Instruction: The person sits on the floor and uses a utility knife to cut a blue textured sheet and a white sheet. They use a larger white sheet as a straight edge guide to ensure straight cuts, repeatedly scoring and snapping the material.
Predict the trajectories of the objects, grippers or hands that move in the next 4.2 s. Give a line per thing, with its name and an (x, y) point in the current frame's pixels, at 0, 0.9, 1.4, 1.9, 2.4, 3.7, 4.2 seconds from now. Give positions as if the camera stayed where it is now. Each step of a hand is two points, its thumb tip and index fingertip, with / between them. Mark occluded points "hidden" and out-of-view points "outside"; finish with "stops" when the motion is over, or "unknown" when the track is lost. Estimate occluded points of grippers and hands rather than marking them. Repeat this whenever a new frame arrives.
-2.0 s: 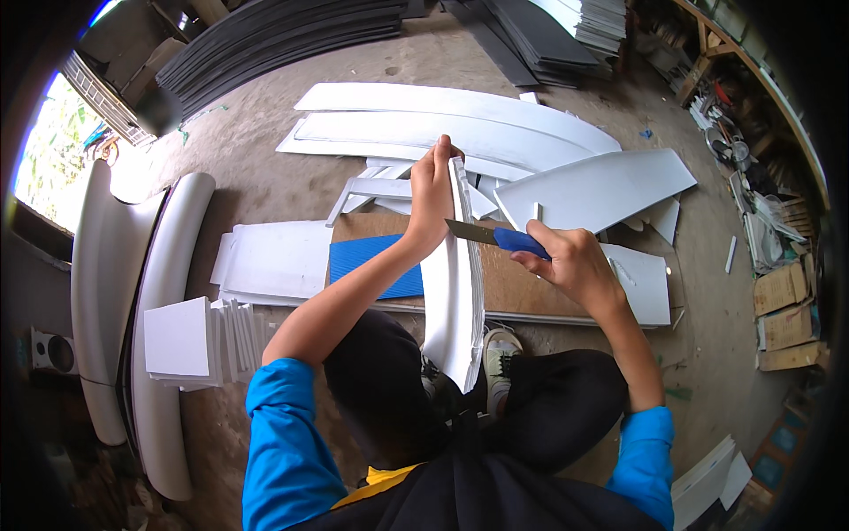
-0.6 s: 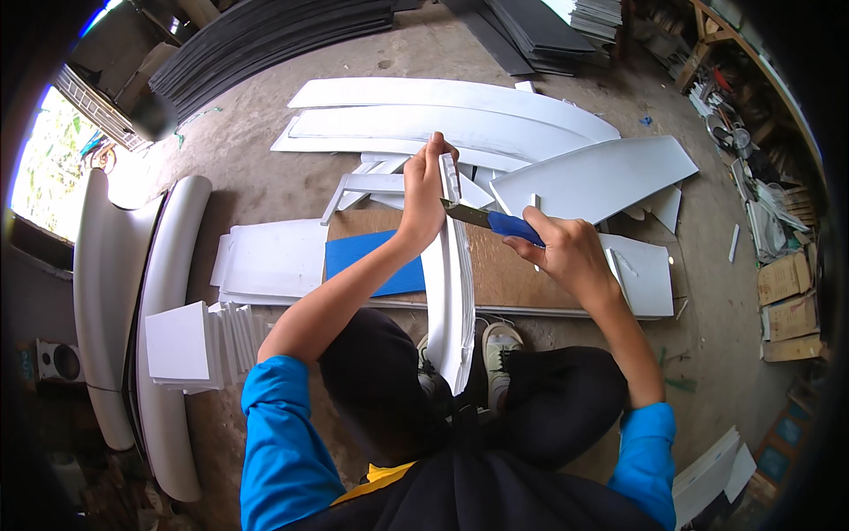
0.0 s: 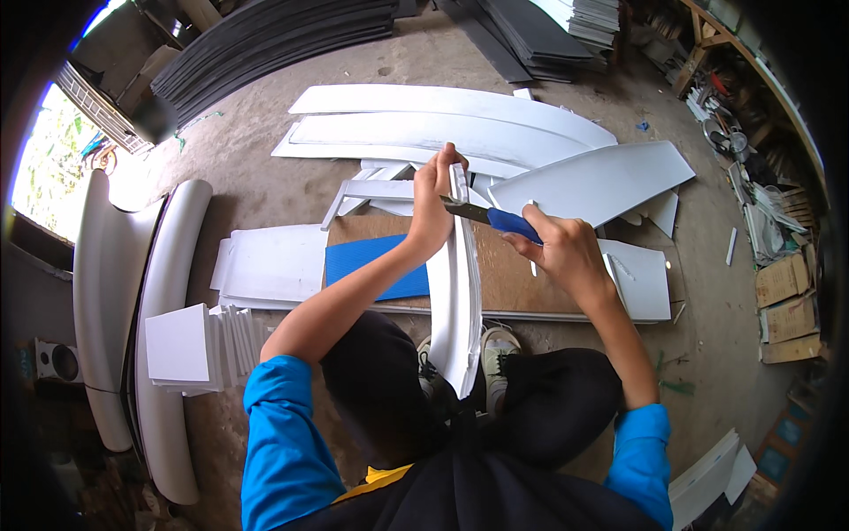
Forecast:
blue-handled utility knife: (501, 220) (502, 213) (502, 211) (503, 210) (510, 213) (530, 184) (575, 220)
white foam sheet: (455, 292) (465, 305) (466, 308) (457, 315) (455, 316) (453, 287) (478, 263)
left hand: (444, 144)/(465, 176) (456, 151)/(476, 183) (463, 159)/(477, 188) (471, 163)/(482, 194) (472, 163)/(484, 198) (490, 173)/(482, 181) (398, 237)/(384, 234)
right hand: (503, 239)/(528, 224) (505, 230)/(534, 224) (505, 228)/(535, 225) (510, 226)/(537, 225) (513, 227)/(541, 224) (494, 214)/(519, 205) (545, 224)/(555, 224)

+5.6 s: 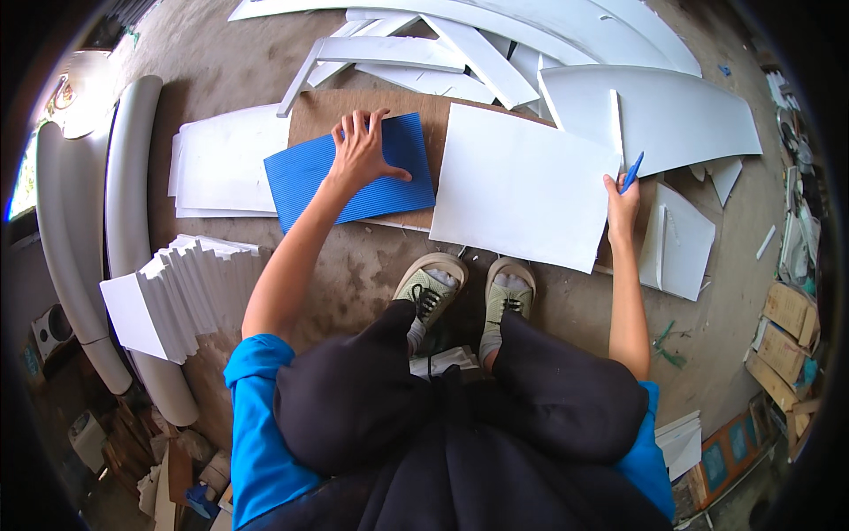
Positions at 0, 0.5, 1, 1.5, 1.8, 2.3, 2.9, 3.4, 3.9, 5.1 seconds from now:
blue-handled utility knife: (633, 170) (545, 124) (573, 169) (577, 203) stops
white foam sheet: (521, 186) (419, 186) (425, 215) stops
blue ribbed sheet: (349, 175) (166, 307) (222, 474) (364, 198) (383, 141) (398, 136) (396, 139) (396, 136) (392, 139) (399, 137)
left hand: (406, 180)/(386, 111) (227, 132)/(199, 130) (275, 159)/(249, 159) (350, 199)/(335, 176) (344, 180)/(318, 161) (347, 170)/(322, 152) (349, 170)/(325, 151) (352, 170)/(325, 151) (349, 194)/(326, 174) (336, 175)/(320, 154)
right hand: (605, 175)/(616, 176) (524, 133)/(535, 133) (558, 158)/(580, 152) (531, 161)/(543, 147) (510, 163)/(532, 141) (508, 162)/(532, 137) (510, 162)/(534, 138) (509, 161)/(527, 137) (515, 168)/(529, 141) (512, 154)/(526, 136)

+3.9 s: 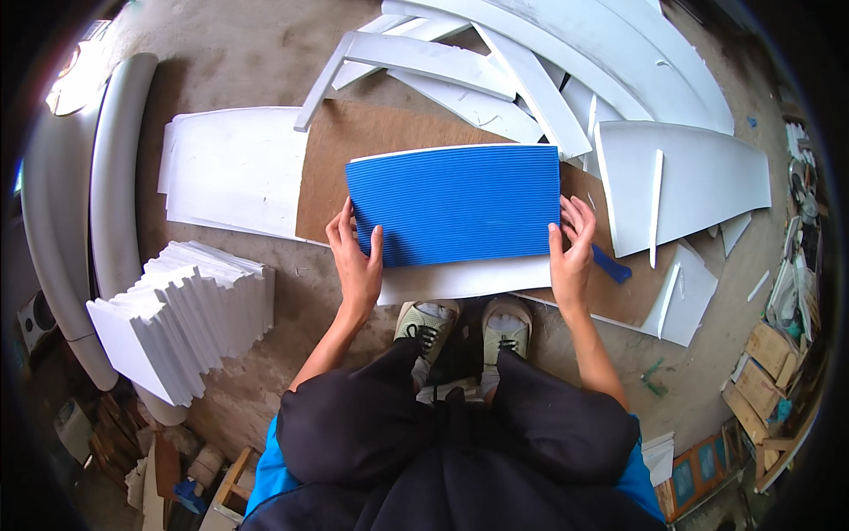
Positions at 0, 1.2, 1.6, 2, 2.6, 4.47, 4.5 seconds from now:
left hand: (374, 228)/(348, 201) (360, 204)/(342, 177) (365, 200)/(346, 173) (369, 198)/(349, 171) (372, 196)/(351, 167) (527, 173)/(532, 149) (507, 174)/(510, 144)
right hand: (558, 227)/(577, 200) (555, 207)/(573, 190) (556, 204)/(574, 187) (556, 202)/(574, 185) (559, 207)/(579, 187) (542, 193)/(564, 177) (543, 193)/(566, 177)

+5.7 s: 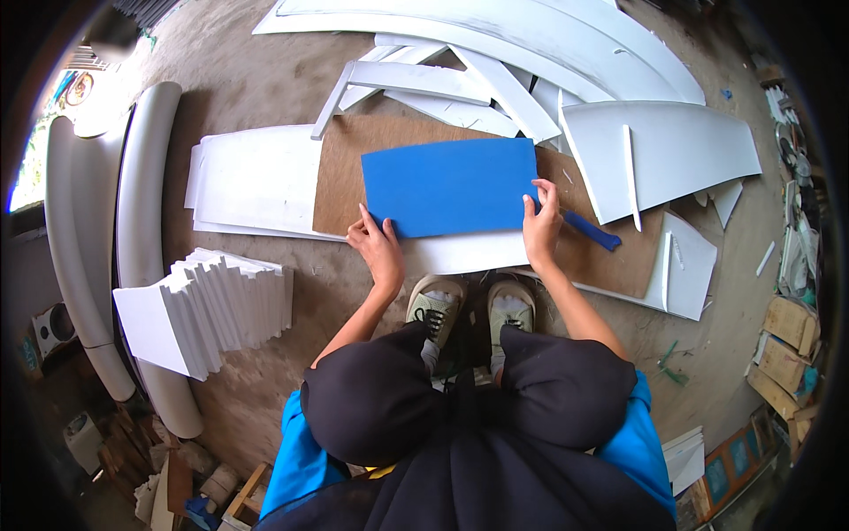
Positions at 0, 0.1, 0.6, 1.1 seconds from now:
left hand: (388, 222)/(359, 206) (394, 221)/(361, 204) (532, 162)/(528, 144) (467, 162)/(462, 143)

